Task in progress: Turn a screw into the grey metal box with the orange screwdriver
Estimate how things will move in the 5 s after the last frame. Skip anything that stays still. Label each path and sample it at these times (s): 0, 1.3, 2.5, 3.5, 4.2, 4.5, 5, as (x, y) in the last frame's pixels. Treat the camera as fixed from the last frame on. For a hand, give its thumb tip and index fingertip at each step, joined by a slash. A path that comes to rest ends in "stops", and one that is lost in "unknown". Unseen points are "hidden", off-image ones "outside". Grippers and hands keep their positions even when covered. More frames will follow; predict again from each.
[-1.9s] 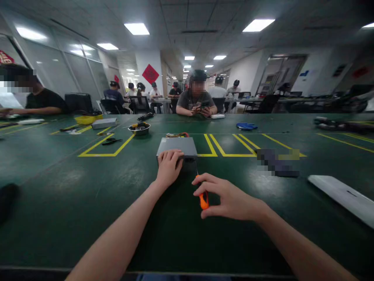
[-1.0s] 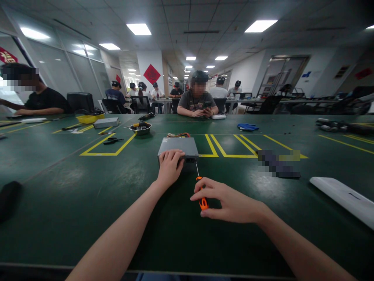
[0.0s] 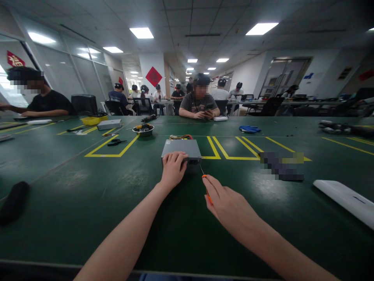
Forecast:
orange and black screwdriver: (206, 185) (210, 182) (208, 183) (210, 190) (210, 189) (208, 191) (208, 192)
right hand: (209, 194)/(203, 180) (211, 188)/(209, 188) (208, 193)/(207, 190) (208, 200)/(207, 195) (211, 201)/(206, 197) (211, 203)/(204, 198) (210, 204)/(208, 198)

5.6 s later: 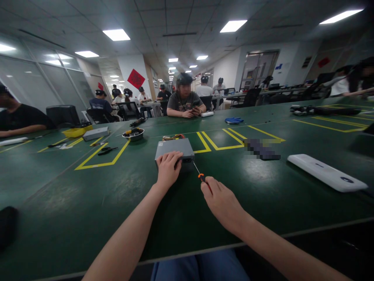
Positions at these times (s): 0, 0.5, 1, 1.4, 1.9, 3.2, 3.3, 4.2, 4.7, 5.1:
orange and black screwdriver: (203, 180) (202, 180) (203, 180) (202, 180) (202, 181) (205, 177) (206, 176) (195, 176) (190, 181) (188, 182)
right hand: (208, 189)/(202, 187) (208, 188)/(202, 187) (206, 187)/(203, 186) (210, 192)/(201, 184) (208, 189)/(200, 185) (209, 182)/(210, 183) (211, 181)/(212, 182) (200, 181)/(198, 182) (195, 191)/(187, 186) (192, 193)/(186, 189)

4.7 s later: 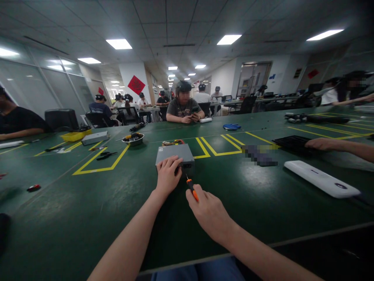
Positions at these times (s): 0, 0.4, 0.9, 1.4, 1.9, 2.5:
left hand: (180, 168)/(184, 160) (180, 169)/(184, 160) (182, 170)/(183, 171) (180, 169)/(184, 159) stops
right hand: (196, 197)/(188, 192) (193, 198)/(187, 195) (188, 203)/(182, 193) (193, 206)/(187, 201) (193, 217)/(188, 200) (192, 215)/(186, 201)

